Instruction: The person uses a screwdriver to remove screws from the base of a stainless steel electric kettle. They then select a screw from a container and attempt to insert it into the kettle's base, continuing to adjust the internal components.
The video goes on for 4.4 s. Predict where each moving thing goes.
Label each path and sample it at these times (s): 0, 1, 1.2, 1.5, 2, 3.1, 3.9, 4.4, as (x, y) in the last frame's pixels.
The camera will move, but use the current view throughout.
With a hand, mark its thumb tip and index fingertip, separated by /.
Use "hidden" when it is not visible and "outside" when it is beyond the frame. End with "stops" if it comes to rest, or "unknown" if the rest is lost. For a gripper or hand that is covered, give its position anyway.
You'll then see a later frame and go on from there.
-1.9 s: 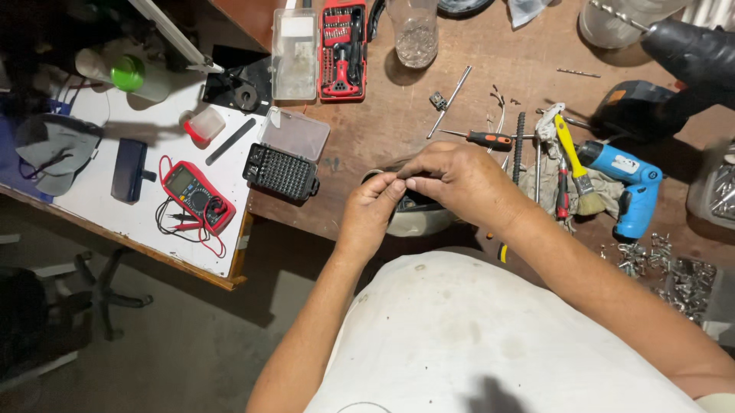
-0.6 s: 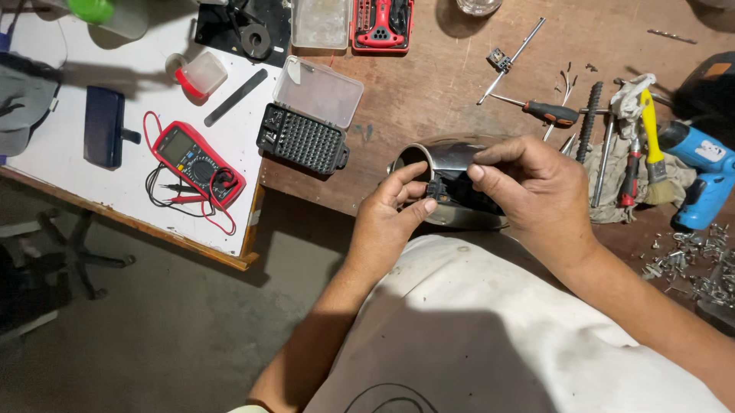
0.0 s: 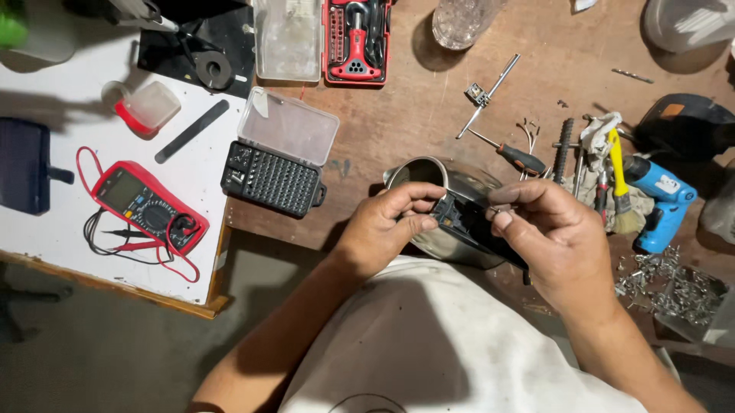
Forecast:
stainless steel electric kettle: (454, 212) (457, 198) (459, 200) (456, 201) (454, 200) (438, 188) (457, 200) (457, 207)
long silver metal rod tool: (488, 95) (488, 95) (488, 95) (488, 95) (488, 95) (488, 95) (493, 85) (620, 181)
left hand: (433, 222)/(441, 192) (430, 208)/(438, 182) (426, 210)/(439, 187) (425, 213)/(438, 189) (421, 197)/(431, 173) (430, 215)/(433, 213) (428, 214)/(432, 208) (431, 215)/(434, 217)
right hand: (499, 214)/(495, 200) (470, 85)/(474, 75) (453, 75)/(456, 66) (439, 68)/(452, 69) (496, 158)/(494, 157) (440, 211)/(434, 206) (475, 109)/(485, 121) (531, 190)/(545, 181)

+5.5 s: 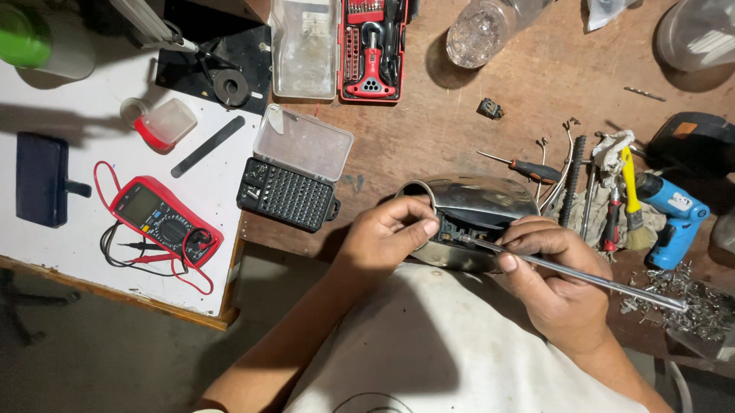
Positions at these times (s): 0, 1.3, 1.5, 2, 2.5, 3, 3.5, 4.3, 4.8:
long silver metal rod tool: (574, 273) (565, 278) (542, 269) (532, 262) (534, 266) (570, 281) (579, 286) (556, 288) (556, 298)
left hand: (431, 225)/(433, 225) (458, 244)/(463, 245) (452, 246)/(460, 254) (305, 198)/(309, 195) (254, 194)/(258, 185) (409, 209)/(416, 201) (429, 228)/(434, 226) (445, 223)/(447, 237) (435, 259)/(436, 247)
right hand: (505, 255)/(516, 253) (502, 254)/(516, 255) (503, 252)/(515, 257) (516, 248)/(530, 249) (511, 251)/(528, 253) (500, 257)/(515, 256) (499, 261)/(511, 259) (490, 263)/(503, 261) (492, 272)/(500, 267)

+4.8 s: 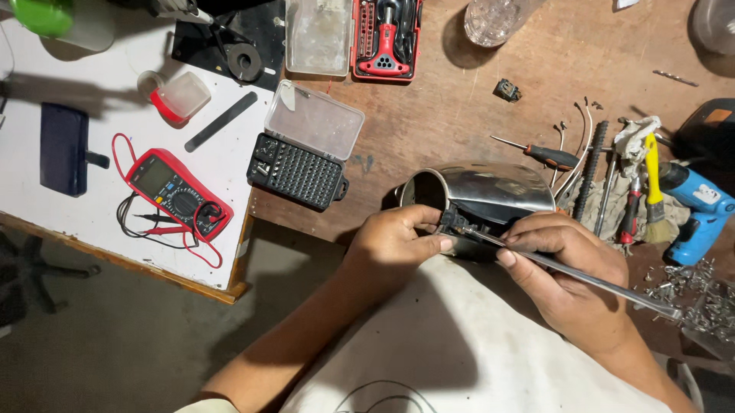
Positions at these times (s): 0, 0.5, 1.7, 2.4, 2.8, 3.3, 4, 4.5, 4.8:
stainless steel electric kettle: (477, 209) (481, 210) (483, 209) (483, 209) (485, 208) (492, 214) (490, 206) stops
long silver metal rod tool: (568, 271) (574, 277) (570, 273) (554, 283) (562, 278) (585, 111) (508, 123) stops
black and orange screwdriver: (542, 154) (542, 154) (542, 154) (542, 154) (542, 154) (542, 154) (537, 146) (588, 247) (561, 275)
left hand: (446, 239)/(447, 228) (449, 239)/(448, 242) (454, 240)/(455, 244) (461, 234)/(451, 232) (460, 236)/(447, 236) (460, 239)/(434, 246) (469, 236)/(425, 247) (463, 240)/(423, 246) (464, 243)/(424, 248)
right hand: (503, 251)/(512, 246) (510, 260)/(513, 253) (502, 254)/(518, 252) (488, 264)/(499, 258) (501, 266)/(506, 261) (567, 141)/(584, 154) (544, 164)/(551, 143) (591, 265)/(613, 233) (571, 295)/(581, 269)

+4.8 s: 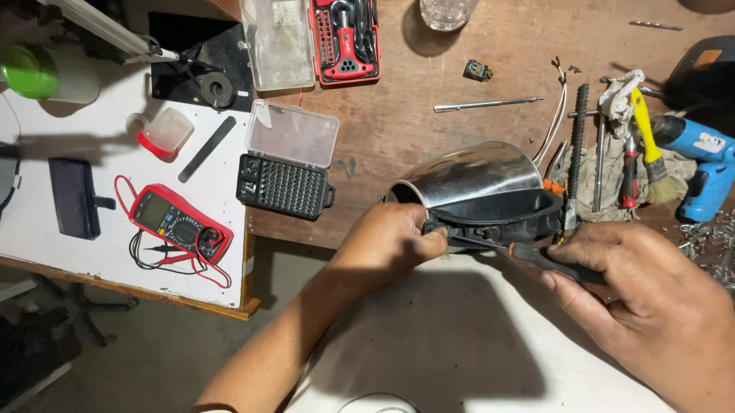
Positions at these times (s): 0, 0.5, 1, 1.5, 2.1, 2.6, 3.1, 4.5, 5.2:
stainless steel electric kettle: (473, 195) (474, 197) (474, 195) (469, 194) (465, 196) (467, 202) (463, 201) (470, 204) (503, 212)
black and orange screwdriver: (537, 257) (524, 254) (523, 254) (524, 254) (546, 275) (552, 279) (528, 269) (543, 277) (592, 278)
left hand: (446, 235)/(407, 245) (445, 234)/(408, 246) (447, 234)/(410, 245) (442, 245)/(413, 255) (445, 255)/(422, 257) (446, 255)/(439, 261) (449, 254)/(432, 265) (474, 258)/(446, 262) (504, 259)/(485, 268)
right hand: (551, 277)/(557, 249) (542, 280)/(546, 252) (538, 282)/(546, 252) (545, 286)/(549, 255) (561, 302)/(574, 262) (570, 295)/(609, 294) (551, 274)/(580, 277) (546, 292)/(571, 271) (579, 272)/(628, 294)

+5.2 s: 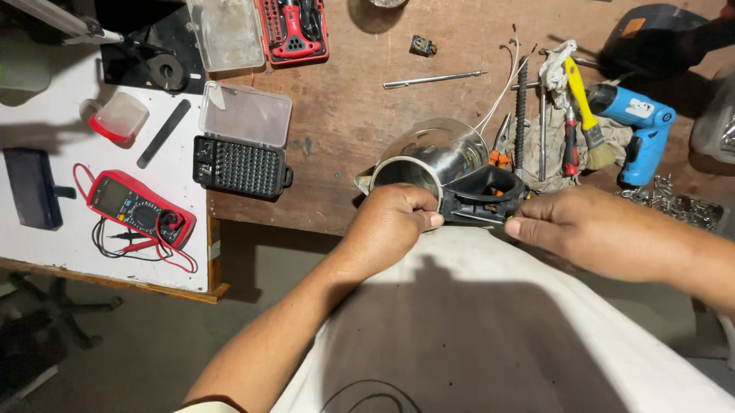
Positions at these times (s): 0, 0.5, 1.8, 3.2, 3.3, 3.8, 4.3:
stainless steel electric kettle: (436, 172) (435, 167) (439, 169) (426, 169) (425, 169) (426, 167) (416, 153)
black and orange screwdriver: (508, 224) (520, 212) (507, 218) (494, 134) (492, 133) (502, 141) (564, 207)
left hand: (440, 218)/(420, 226) (451, 215)/(434, 227) (450, 220)/(425, 225) (384, 160)/(375, 181) (382, 163)/(373, 177) (392, 168)/(404, 172) (459, 180)/(450, 182)
right hand: (506, 224)/(549, 241) (516, 219)/(560, 226) (506, 222)/(533, 232) (471, 169)/(463, 123) (469, 166)/(460, 124) (482, 172)/(475, 131) (545, 220)/(553, 188)

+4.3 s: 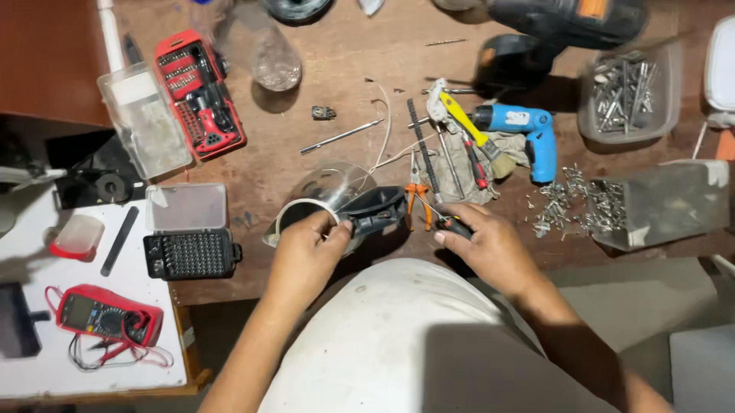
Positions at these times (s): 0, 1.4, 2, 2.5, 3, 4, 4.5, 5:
stainless steel electric kettle: (333, 206) (291, 218) stops
black and orange screwdriver: (450, 224) (678, 237) (674, 250) (677, 248) (676, 244) (672, 248) (670, 245) (675, 242)
left hand: (346, 229)/(343, 232) (513, 256)/(508, 252) (505, 244)/(499, 239) (526, 240)/(527, 226) (523, 238)/(533, 218) (542, 220)/(550, 187) (547, 220)/(550, 191) (555, 218)/(565, 188)
right hand: (438, 240)/(437, 210) (698, 221)/(693, 223) (682, 232)/(675, 236) (702, 230)/(678, 240) (696, 226)/(681, 233) (665, 252)/(677, 239) (673, 249)/(680, 240) (694, 227)/(694, 210)

